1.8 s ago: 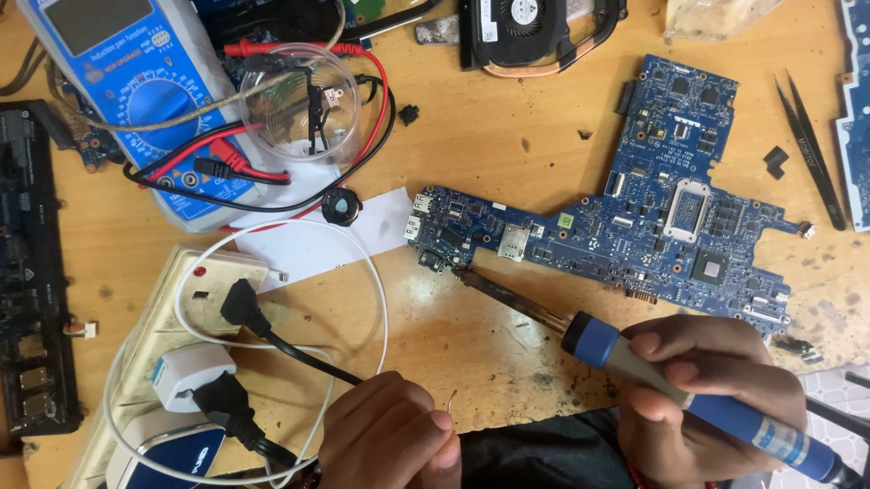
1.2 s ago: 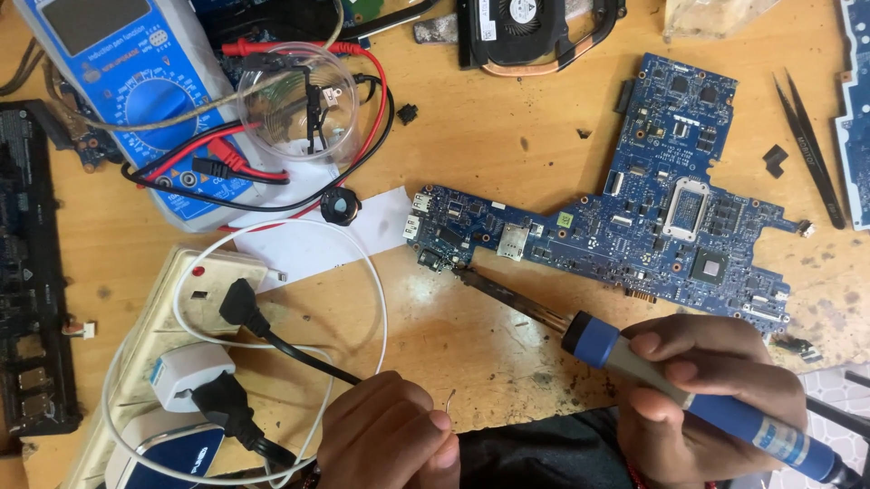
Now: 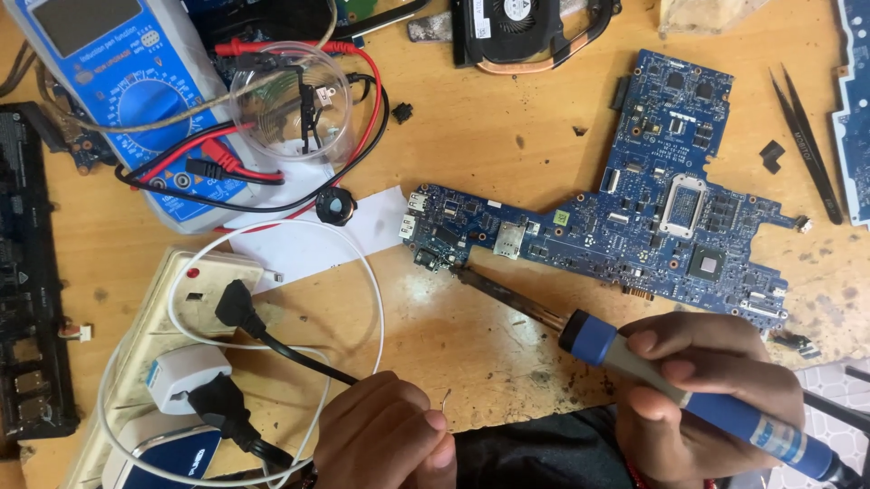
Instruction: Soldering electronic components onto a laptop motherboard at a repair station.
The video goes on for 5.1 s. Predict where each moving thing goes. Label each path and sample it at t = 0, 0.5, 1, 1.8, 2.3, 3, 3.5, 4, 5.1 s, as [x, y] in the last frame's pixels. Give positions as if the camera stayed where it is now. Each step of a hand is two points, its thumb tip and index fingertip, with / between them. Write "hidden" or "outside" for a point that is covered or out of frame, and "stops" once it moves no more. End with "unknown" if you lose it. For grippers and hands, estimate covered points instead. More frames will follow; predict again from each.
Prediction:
left hand: [437, 425]/[446, 426] [439, 427]/[447, 422] [442, 426]/[437, 443] [442, 425]/[441, 439] [442, 429]/[434, 441] [446, 426]/[441, 437] [444, 427]/[451, 425] [446, 429]/[442, 435] [444, 428]/[436, 443]

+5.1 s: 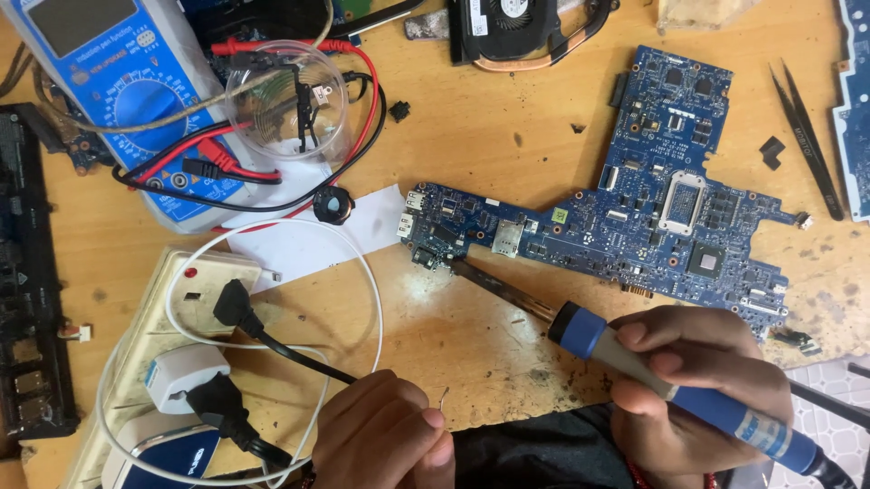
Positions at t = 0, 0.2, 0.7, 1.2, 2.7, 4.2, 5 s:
blue-handled soldering iron: [624, 356] [625, 358] [625, 360] [623, 360] [653, 352] [641, 365] [639, 374]
short piece of solder wire: [443, 398] [443, 398] [444, 397] [444, 396] [451, 288] stops
left hand: [438, 428]/[431, 443] [438, 426]/[431, 444] [438, 423]/[433, 441] [442, 425]/[435, 439] [456, 306]/[455, 325] [446, 299]/[458, 313] [448, 301]/[459, 314]
right hand: [626, 391]/[672, 369] [623, 390]/[670, 368] [623, 389]/[665, 367] [618, 389]/[666, 368] [676, 376]/[709, 364] [653, 387]/[687, 383] [647, 393]/[686, 397]

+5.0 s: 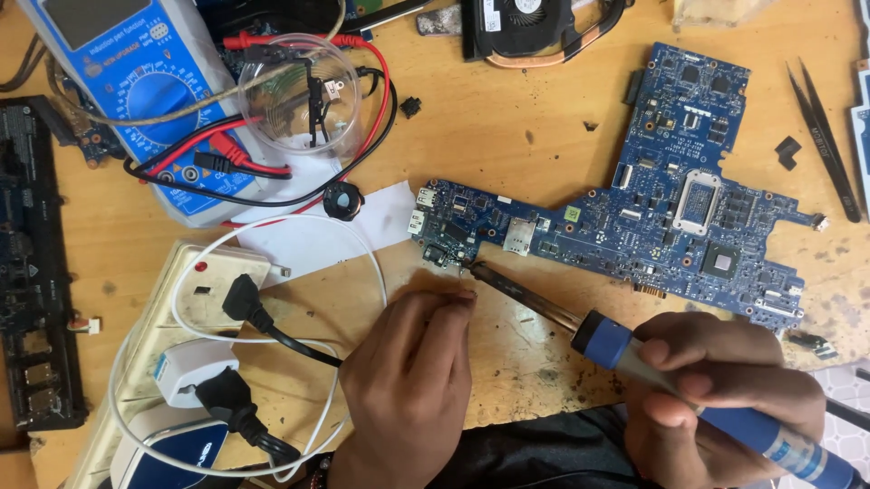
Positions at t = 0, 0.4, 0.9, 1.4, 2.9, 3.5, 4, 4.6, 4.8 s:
right hand: [661, 389]/[701, 393] [673, 394]/[709, 397] [665, 391]/[700, 400] [657, 408]/[690, 414] [658, 416]/[689, 420] [653, 405]/[689, 412] [655, 404]/[690, 412] [659, 397]/[703, 405] [654, 395]/[702, 405]

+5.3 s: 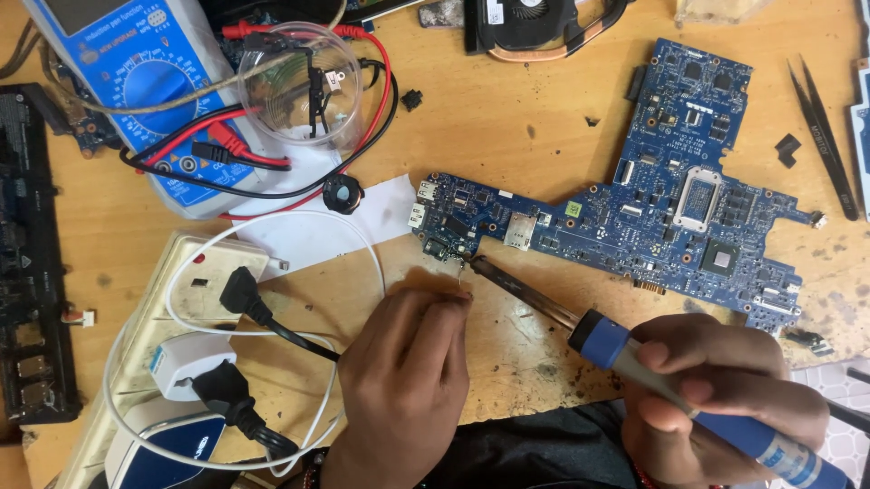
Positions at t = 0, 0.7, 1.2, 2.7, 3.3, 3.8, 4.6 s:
left hand: [456, 292]/[461, 313] [457, 294]/[463, 312] [456, 295]/[463, 314] [459, 305]/[463, 325] [457, 316]/[463, 318] [445, 306]/[455, 325] [439, 304]/[454, 312]

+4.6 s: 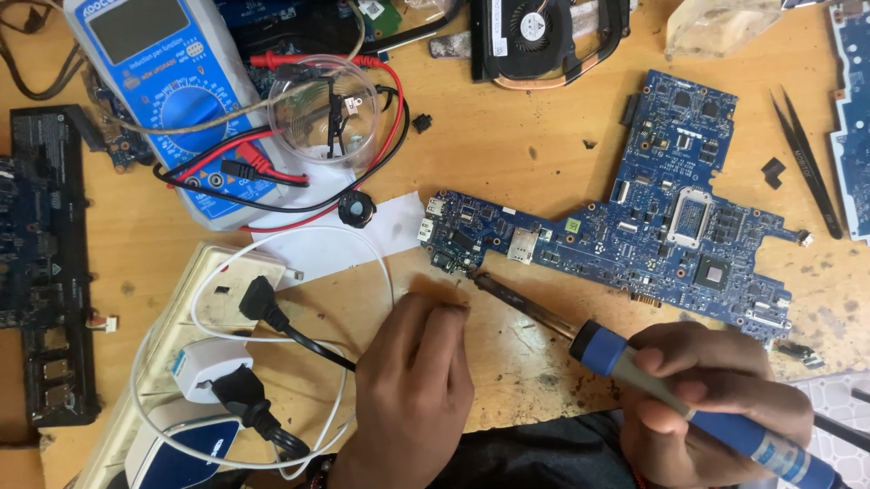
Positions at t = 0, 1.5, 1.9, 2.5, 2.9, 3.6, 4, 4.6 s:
left hand: [446, 315]/[460, 322] [459, 309]/[468, 319] [458, 309]/[470, 318] [458, 309]/[469, 318] [457, 310]/[470, 317] [465, 303]/[467, 322] stops

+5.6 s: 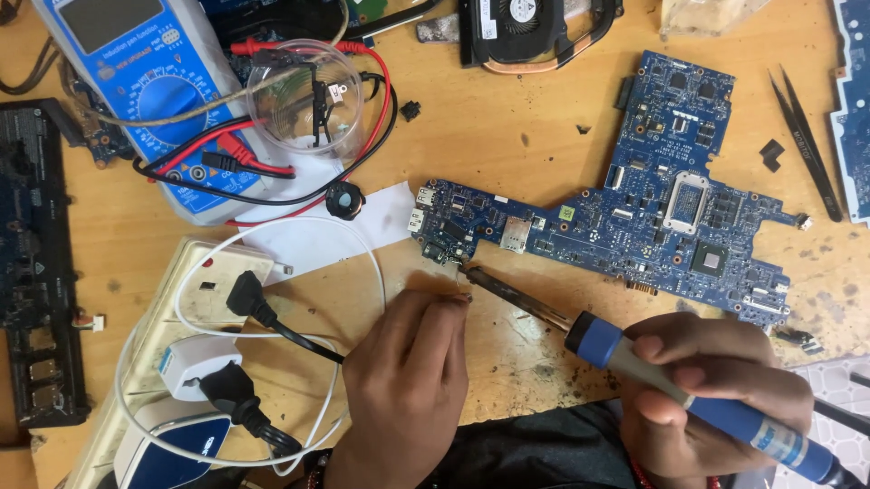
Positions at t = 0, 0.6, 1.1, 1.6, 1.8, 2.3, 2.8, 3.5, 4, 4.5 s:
blue-handled soldering iron: [640, 367] [706, 340] [683, 294] [484, 349] [339, 306] [309, 280] [290, 268] [286, 267] [317, 265] [338, 276]
left hand: [455, 300]/[461, 315] [459, 303]/[463, 319] [450, 395]/[491, 398] outside/[296, 475] outside outside/[43, 415] outside/[40, 407] outside/[127, 442] outside outside
right hand: [656, 397]/[697, 387] [752, 373]/[782, 351] [686, 331]/[729, 299] outside/[293, 449] [231, 453]/[256, 412] [222, 371]/[256, 361] [204, 377]/[244, 369] [204, 379]/[231, 366] [224, 391]/[250, 375] [226, 411]/[257, 398]

